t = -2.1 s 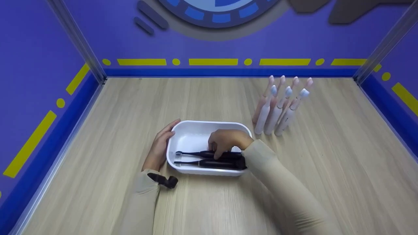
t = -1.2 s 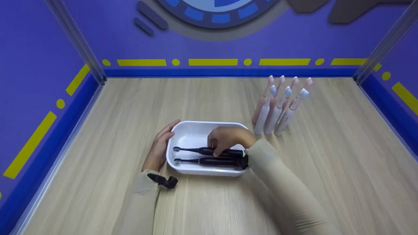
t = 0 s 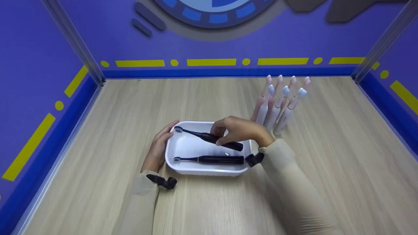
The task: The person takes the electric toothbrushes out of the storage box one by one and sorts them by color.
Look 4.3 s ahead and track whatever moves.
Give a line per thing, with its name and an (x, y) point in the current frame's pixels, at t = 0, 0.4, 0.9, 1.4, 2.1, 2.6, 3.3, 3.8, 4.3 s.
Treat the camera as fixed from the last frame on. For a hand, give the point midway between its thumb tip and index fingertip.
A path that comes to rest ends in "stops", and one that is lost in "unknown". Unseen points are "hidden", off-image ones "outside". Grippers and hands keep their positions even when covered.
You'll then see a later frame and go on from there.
black electric toothbrush: (210, 138) (213, 131) (221, 125) (232, 117) (252, 111) (264, 112) (265, 121) stops
right hand: (217, 143) (220, 138) (227, 132) (237, 125) (255, 121) (265, 121) (267, 129) stops

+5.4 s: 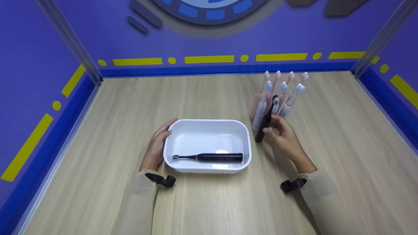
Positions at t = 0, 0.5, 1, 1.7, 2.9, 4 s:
right hand: (267, 126) (267, 125) (269, 124) (275, 119) (267, 126) (224, 143)

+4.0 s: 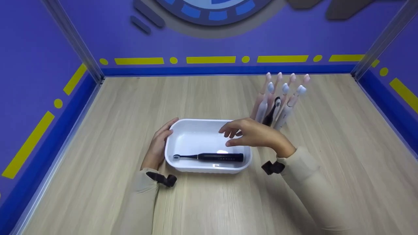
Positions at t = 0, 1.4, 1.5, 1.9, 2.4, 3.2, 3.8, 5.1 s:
black electric toothbrush with gold ring: (208, 157) (208, 157) (208, 157) (208, 157) (209, 157) (210, 156) (209, 151) (218, 134)
right hand: (225, 143) (213, 156) (213, 157) (214, 161) (215, 161) (216, 160) (217, 155) (225, 141)

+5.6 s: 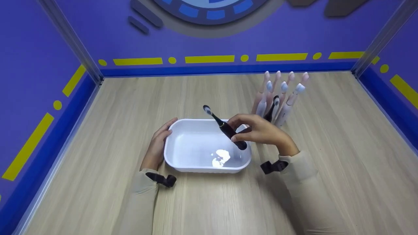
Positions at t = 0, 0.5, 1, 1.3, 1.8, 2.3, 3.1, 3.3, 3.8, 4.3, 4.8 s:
black electric toothbrush with gold ring: (225, 127) (235, 125) (249, 122) (255, 122) (264, 124) (271, 123) (277, 123) stops
right hand: (231, 136) (241, 134) (252, 132) (259, 132) (267, 134) (274, 132) (278, 130) stops

